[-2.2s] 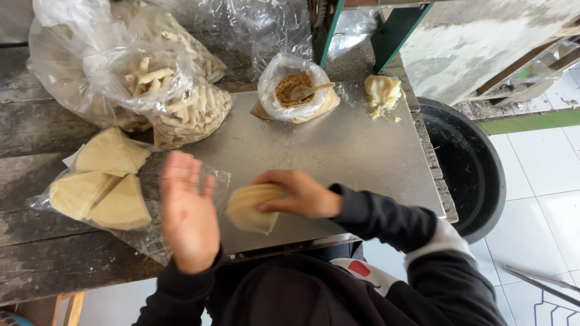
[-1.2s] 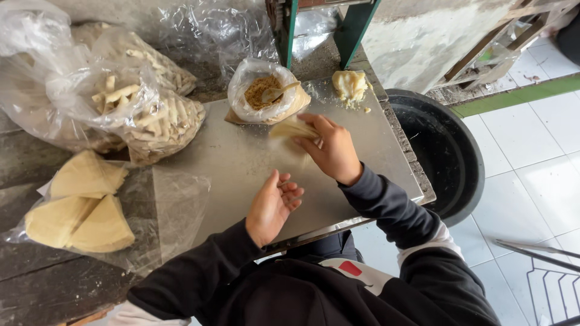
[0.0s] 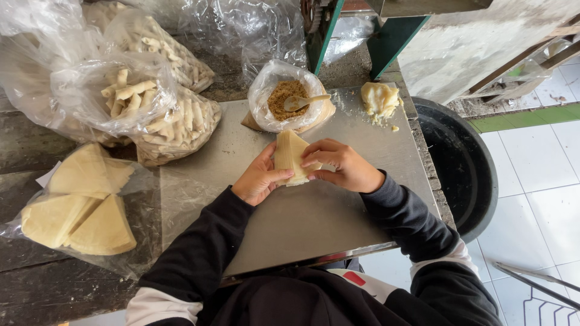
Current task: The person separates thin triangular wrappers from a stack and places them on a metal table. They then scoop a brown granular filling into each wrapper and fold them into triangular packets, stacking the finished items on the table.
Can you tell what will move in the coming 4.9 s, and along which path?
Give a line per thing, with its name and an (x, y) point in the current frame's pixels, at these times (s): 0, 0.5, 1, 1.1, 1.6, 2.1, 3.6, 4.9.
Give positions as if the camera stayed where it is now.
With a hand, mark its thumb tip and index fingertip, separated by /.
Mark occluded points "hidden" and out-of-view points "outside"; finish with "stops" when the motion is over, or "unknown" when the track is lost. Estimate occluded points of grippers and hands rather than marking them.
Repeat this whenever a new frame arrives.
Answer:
stack of triangular wrappers: (293, 158) (306, 173) (305, 172) (306, 172) (304, 172) (308, 169) (315, 159) (311, 159)
thin triangular wrapper: hidden (327, 151) (353, 117) (354, 116) (350, 120) (356, 130) stops
left hand: (291, 172)/(288, 139) (303, 181)/(303, 155) (303, 180)/(300, 155) (303, 179)/(300, 155) (302, 179)/(299, 154) (303, 176)/(301, 153) (319, 166)/(308, 141) (317, 166)/(305, 143)
right hand: (312, 180)/(306, 166) (335, 145)/(332, 142) (355, 133)/(346, 125) (356, 134)/(346, 126) (353, 137)/(343, 130) (323, 191)/(318, 172) (331, 173)/(328, 168) (324, 183)/(327, 166)

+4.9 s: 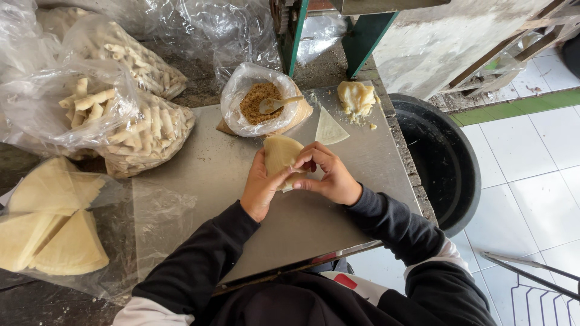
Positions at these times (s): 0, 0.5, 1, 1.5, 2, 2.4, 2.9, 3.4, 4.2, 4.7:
thin triangular wrapper: hidden (342, 116) (326, 132) (328, 132) (326, 132) (326, 135) (328, 142) stops
left hand: (290, 168)/(278, 144) (286, 172)/(277, 150) (283, 175)/(275, 152) (284, 174)/(276, 152) (283, 176)/(275, 153) (283, 176)/(274, 152) (286, 181)/(276, 150) (288, 189)/(275, 149) stops
right hand: (297, 185)/(299, 168) (351, 120)/(346, 112) (334, 147)/(324, 131) (329, 149)/(321, 135) (322, 149)/(319, 138) (310, 156)/(311, 144) (299, 183)/(297, 178) (300, 192)/(299, 182) (298, 193)/(296, 184) (301, 180)/(298, 175)

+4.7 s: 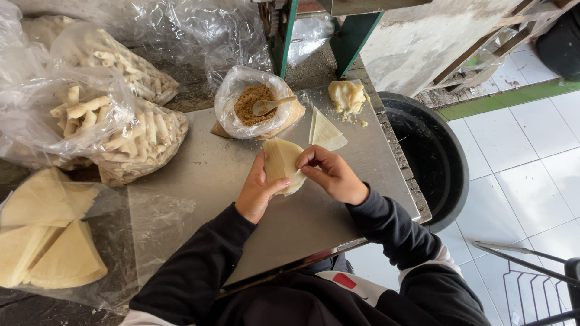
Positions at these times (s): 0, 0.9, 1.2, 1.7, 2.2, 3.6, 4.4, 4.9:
thin triangular wrapper: (290, 163) (327, 134) (329, 134) (328, 132) (327, 133) (332, 138) stops
left hand: (287, 181)/(275, 145) (286, 174)/(277, 150) (286, 174)/(277, 151) (287, 174)/(277, 150) (286, 174)/(275, 151) (286, 178)/(276, 149) (285, 174)/(282, 153) (281, 170)/(278, 152)
right hand: (303, 171)/(300, 166) (344, 128)/(336, 118) (331, 148)/(323, 131) (329, 151)/(319, 135) (327, 151)/(320, 136) (303, 180)/(300, 177) (304, 170)/(308, 159) (321, 162)/(322, 153)

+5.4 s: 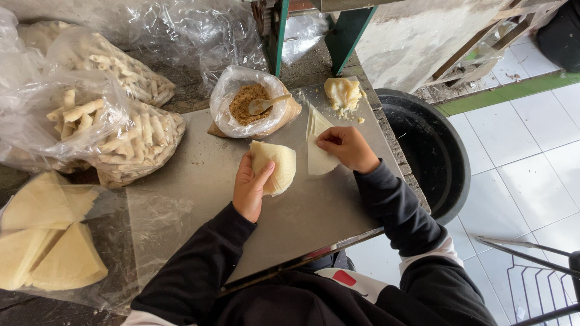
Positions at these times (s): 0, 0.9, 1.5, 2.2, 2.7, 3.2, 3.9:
stack of triangular wrappers: (274, 167) (274, 167) (285, 171) (273, 167) (275, 167) stops
thin triangular wrapper: (320, 156) (325, 142) (328, 132) hidden hidden hidden hidden
thin triangular wrapper: hidden hidden (294, 170) (325, 144) (326, 149) (329, 149) (331, 149)
left hand: (271, 162)/(266, 148) (273, 164)/(267, 148) (284, 171)/(277, 150) (274, 164)/(266, 147) (277, 165)/(268, 147) stops
right hand: (320, 144)/(319, 142) (325, 136)/(331, 131) (299, 163)/(301, 155) (325, 140)/(324, 136) (331, 141)/(334, 137) (334, 141)/(338, 139) (330, 142)/(339, 131)

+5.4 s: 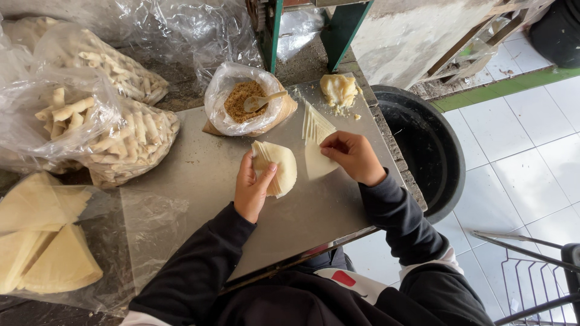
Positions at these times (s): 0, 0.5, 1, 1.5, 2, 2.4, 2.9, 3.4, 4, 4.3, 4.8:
stack of triangular wrappers: (275, 168) (277, 169) (279, 171) (285, 175) (280, 171) (262, 166) (265, 168) (268, 169) (270, 170) stops
thin triangular wrapper: (319, 160) (331, 152) (330, 150) (330, 150) (330, 150) (330, 150) hidden hidden hidden hidden hidden
thin triangular wrapper: hidden hidden hidden (295, 176) (293, 183) (316, 178) (333, 163) (335, 169) (332, 168) (339, 165) (343, 166)
left hand: (273, 165)/(267, 148) (275, 166)/(268, 147) (279, 169)/(274, 150) (284, 175)/(280, 152) (277, 170)/(272, 150) (259, 161)/(251, 145) (262, 164)/(254, 148) (266, 165)/(259, 148) (268, 166)/(261, 149) stops
right hand: (326, 150)/(325, 146) (335, 145)/(338, 138) (326, 149)/(332, 136) (307, 167)/(311, 159) (309, 173)/(311, 166) (322, 167)/(320, 162) (336, 153)/(337, 151) (332, 156)/(334, 151) (330, 154)/(331, 153) (338, 152)/(341, 148) (341, 152)/(342, 149)

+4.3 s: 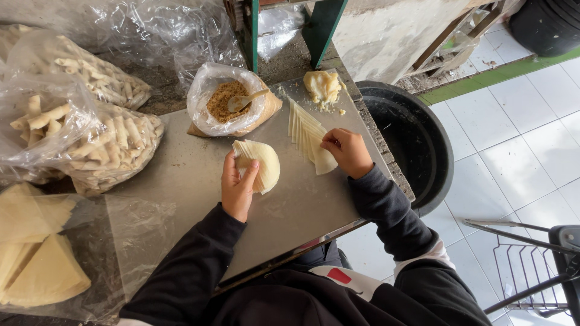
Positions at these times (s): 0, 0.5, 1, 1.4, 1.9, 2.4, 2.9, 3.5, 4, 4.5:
stack of triangular wrappers: (257, 166) (259, 167) (258, 168) (259, 167) (259, 167) (258, 167) (259, 168) (259, 168) (259, 168) (287, 175)
thin triangular wrapper: (324, 158) (328, 158) (315, 166) (326, 160) (329, 160) (321, 161) (326, 157) stops
left hand: (255, 162)/(248, 146) (257, 163)/(250, 147) (256, 165)/(249, 148) (258, 163)/(251, 148) (257, 164)/(250, 149) (256, 164)/(249, 148) (257, 164)/(249, 148) (257, 164)/(250, 148) (258, 164)/(251, 149) (282, 171)/(280, 155)
right hand: (324, 145)/(326, 141) (326, 145)/(327, 142) (315, 152)/(314, 150) (325, 146)/(328, 141) (326, 146)/(328, 141) (320, 144)/(321, 141) (323, 146)/(325, 141) (312, 177)/(318, 157) (320, 170)/(316, 164) (303, 202)/(303, 177)

